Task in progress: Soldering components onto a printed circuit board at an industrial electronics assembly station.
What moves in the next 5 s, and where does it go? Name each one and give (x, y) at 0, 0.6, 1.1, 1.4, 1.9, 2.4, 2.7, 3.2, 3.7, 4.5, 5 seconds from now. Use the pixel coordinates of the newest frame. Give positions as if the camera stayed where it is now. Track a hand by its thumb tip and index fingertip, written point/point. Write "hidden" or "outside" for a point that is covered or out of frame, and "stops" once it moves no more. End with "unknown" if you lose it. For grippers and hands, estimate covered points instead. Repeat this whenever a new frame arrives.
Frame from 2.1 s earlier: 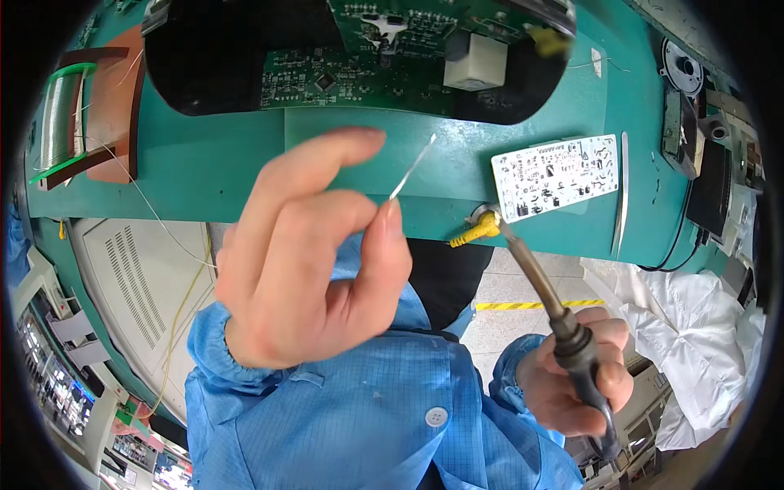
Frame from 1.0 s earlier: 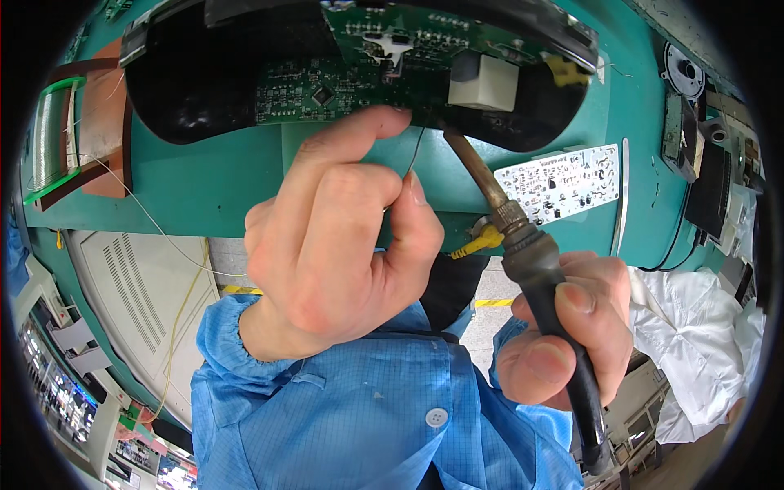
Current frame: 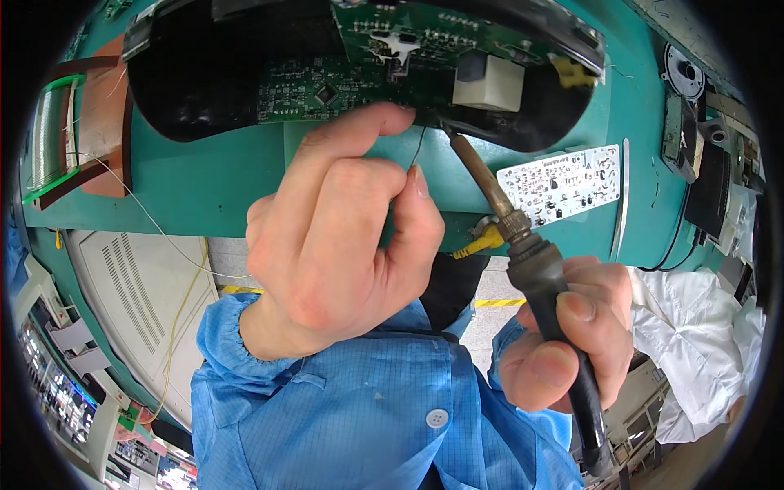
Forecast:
soldering iron with black handle: (539, 277) (533, 268) (643, 336) (688, 230) (735, 328) hidden hidden (716, 385) (711, 391) (708, 417) hidden
solder wire strand: (414, 163) (414, 162) (280, 322) stops
black housing with green circuit boards: (361, 71) (360, 70) (404, 40) (291, 66) (409, 111) (515, 219) (519, 243) (525, 276) (522, 306) (514, 303) outside
left hand: (405, 160)/(389, 180) (407, 159)/(391, 179) (156, 242)/(167, 221) (259, 89)/(244, 31) (250, 172)/(295, 102) (342, 301)/(389, 277) (379, 324)/(415, 320) (300, 447)/(352, 414) (280, 444)/(334, 427) (355, 360)/(442, 287) outside
right hand: (527, 359)/(565, 300) (524, 363)/(565, 279) (630, 402)/(646, 361) (678, 262)/(692, 231) (557, 426)/(726, 345) outside/(724, 395) outside/(723, 396) outside/(708, 361) outside/(702, 381) outside/(695, 408) unknown

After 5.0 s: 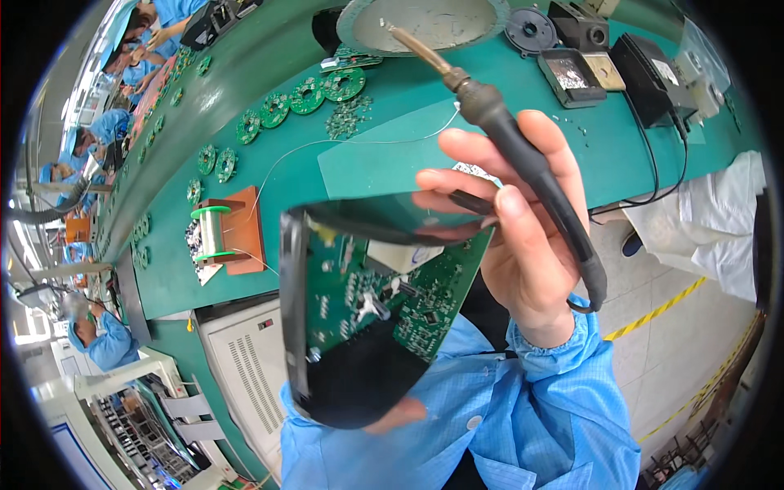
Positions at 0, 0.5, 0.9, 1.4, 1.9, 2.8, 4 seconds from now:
soldering iron with black handle: (502, 129) (422, 164) (462, 172) (432, 173) (441, 170) (436, 174) (443, 145)
black housing with green circuit boards: (374, 306) (408, 351) (416, 343) (411, 351) (411, 350) (408, 349) (171, 280)
left hand: (328, 394)/(331, 272) (298, 317)/(345, 263) (306, 289)/(363, 277) (329, 277)/(408, 246) (320, 302)/(388, 255) (312, 300)/(360, 256) (190, 318)/(181, 300)
right hand: (516, 196)/(520, 99) (419, 217)/(421, 127) (451, 271)/(467, 144) (422, 277)/(442, 144) (424, 281)/(450, 140) (421, 280)/(446, 145) (432, 213)/(461, 136)

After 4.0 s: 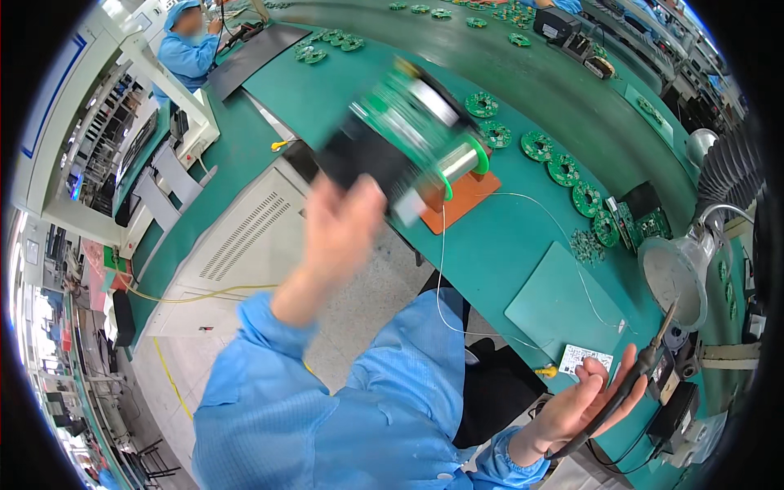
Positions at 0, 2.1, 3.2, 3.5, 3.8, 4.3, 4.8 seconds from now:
soldering iron with black handle: (639, 367) (632, 399) (633, 394) (634, 393) (633, 420) (578, 437) (575, 391)
solder wire strand: (472, 333) (472, 333) (472, 333) (472, 333) (472, 333) (525, 374) (542, 346)
black housing with green circuit boards: (398, 137) (358, 96) (358, 96) (358, 96) hidden hidden hidden
black housing with green circuit boards: (644, 216) (602, 180) (568, 318) stops
left hand: (371, 185)/(375, 156) (545, 118)/(533, 116) (521, 313)/(554, 270) (526, 314)/(555, 271) (510, 347)/(525, 315) (516, 365)/(538, 351) (520, 332)/(533, 327)
right hand: (601, 381)/(644, 371) (607, 401)/(635, 401) (609, 400)/(637, 398) (610, 398)/(638, 397) (615, 436)/(636, 426) (571, 473)/(591, 446) (570, 408)/(583, 402)

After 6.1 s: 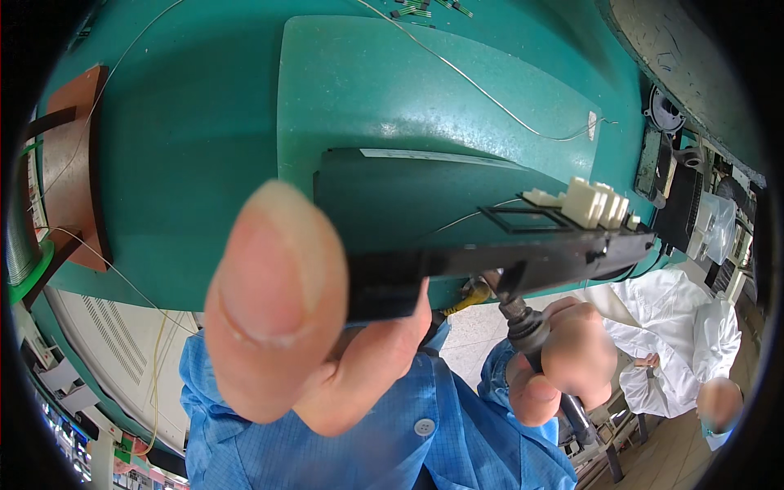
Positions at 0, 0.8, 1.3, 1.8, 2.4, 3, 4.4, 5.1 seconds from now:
soldering iron with black handle: (529, 333) (532, 329) (533, 328) (544, 335) (553, 353) (671, 268) (686, 320) (675, 292)
solder wire strand: (172, 318) (174, 320) (171, 320) (172, 321) (442, 275) (89, 346) stops
black housing with green circuit boards: (478, 239) (482, 240) (485, 232) (486, 232) (486, 225) (424, 193) (542, 450) (588, 422)
left hand: (359, 270)/(373, 272) (364, 269)/(379, 272) (365, 267)/(382, 273) (365, 274)/(382, 281) (381, 288)/(401, 299) (335, 388)/(302, 387) (474, 455)/outside (423, 451)/(450, 477)
right hand: (531, 401)/(553, 349) (533, 392)/(555, 345) (530, 390)/(553, 344) (556, 391)/(567, 348) (564, 407)/(572, 374) (654, 299)/(675, 272) (595, 365)/(671, 341) (678, 319)/(681, 289)

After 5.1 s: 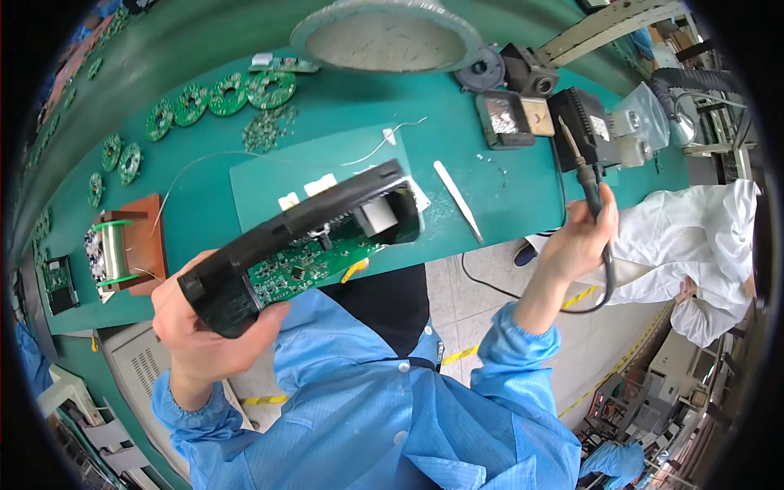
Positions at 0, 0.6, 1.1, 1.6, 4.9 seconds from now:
soldering iron with black handle: (590, 190) (575, 116) (570, 97) (574, 100) (555, 87)
black housing with green circuit boards: (306, 245) (247, 214) (178, 12) outside hidden
left hand: (273, 303)/(240, 258) (264, 304)/(237, 236) (179, 24)/(173, 37) outside (100, 311)/(94, 316)
right hand: (611, 208)/(598, 184) (567, 111)/(556, 99) (570, 111)/(559, 101) (563, 104)/(561, 98) unknown

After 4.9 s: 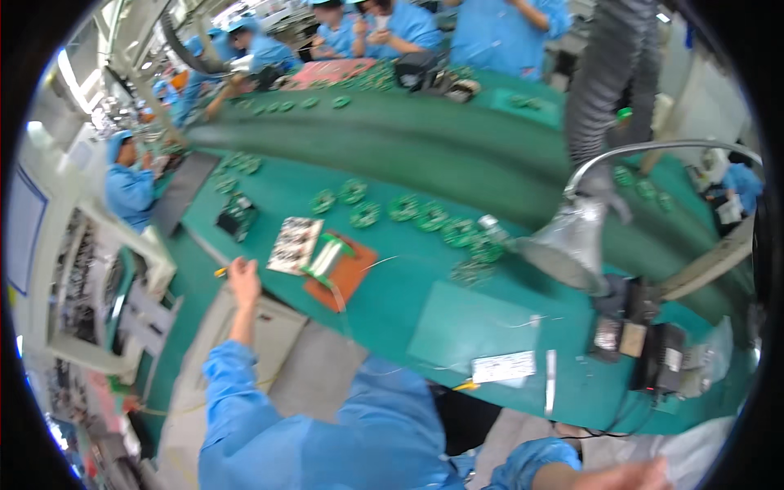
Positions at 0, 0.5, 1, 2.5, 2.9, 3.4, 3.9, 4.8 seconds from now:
metal tweezers: (550, 381) (550, 381) (550, 381) (589, 394) (583, 403) (590, 408) (574, 396) (525, 373)
left hand: (252, 262)/(241, 258) (245, 253)/(234, 252) (228, 233)/(213, 233) (370, 241)/(367, 238) (362, 252)/(365, 253) (366, 248)/(372, 245) (415, 293)/(421, 290) (449, 362)/(451, 357)

